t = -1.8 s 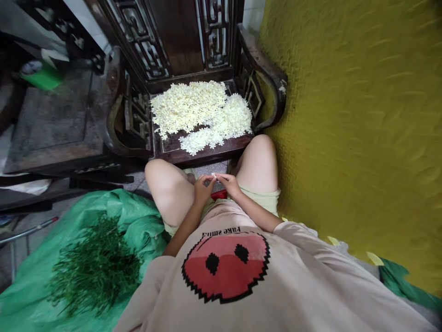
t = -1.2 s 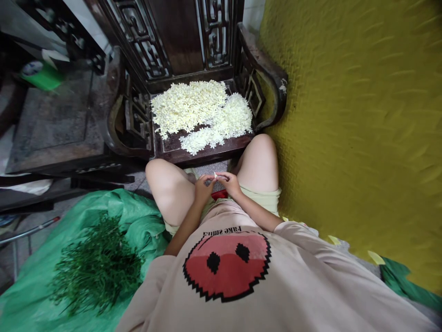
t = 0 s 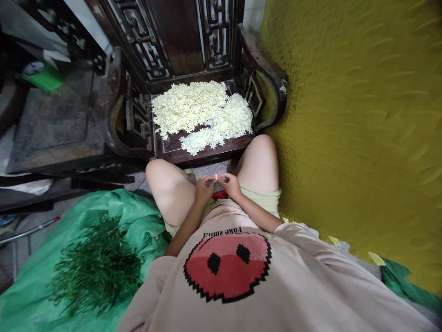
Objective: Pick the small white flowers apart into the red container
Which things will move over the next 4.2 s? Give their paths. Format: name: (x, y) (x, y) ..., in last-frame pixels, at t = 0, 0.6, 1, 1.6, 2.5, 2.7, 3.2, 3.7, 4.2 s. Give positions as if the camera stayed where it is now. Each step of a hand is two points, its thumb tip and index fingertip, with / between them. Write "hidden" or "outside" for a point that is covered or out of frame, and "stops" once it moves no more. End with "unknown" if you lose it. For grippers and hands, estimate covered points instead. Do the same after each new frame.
small white flower: (216, 176) (216, 177) (217, 177) (206, 174) (210, 173) (208, 175) (211, 179) stops
left hand: (216, 180)/(217, 180) (216, 180)/(217, 180) (216, 180)/(218, 181) (202, 176)/(205, 178) (207, 175)/(208, 176) (206, 175)/(207, 178) (208, 180)/(212, 180) (211, 178)/(214, 180) (215, 179)/(215, 180)

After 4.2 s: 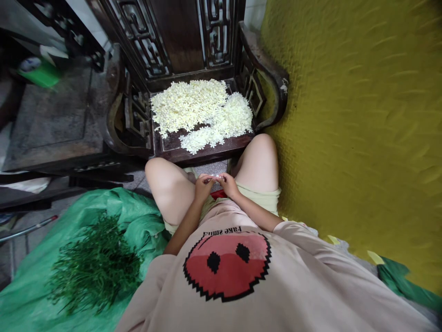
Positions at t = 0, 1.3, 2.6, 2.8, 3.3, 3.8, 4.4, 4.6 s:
small white flower: (213, 177) (213, 179) (221, 125) hidden hidden hidden hidden hidden
small white flower: (218, 176) (217, 181) (225, 126) hidden hidden hidden hidden hidden
right hand: (216, 176)/(217, 179) (214, 178)/(215, 180) (221, 125)/(223, 120) (217, 123)/(218, 124) (214, 129)/(216, 127) (213, 129)/(215, 129) (217, 125)/(219, 124) (218, 131)/(218, 132)

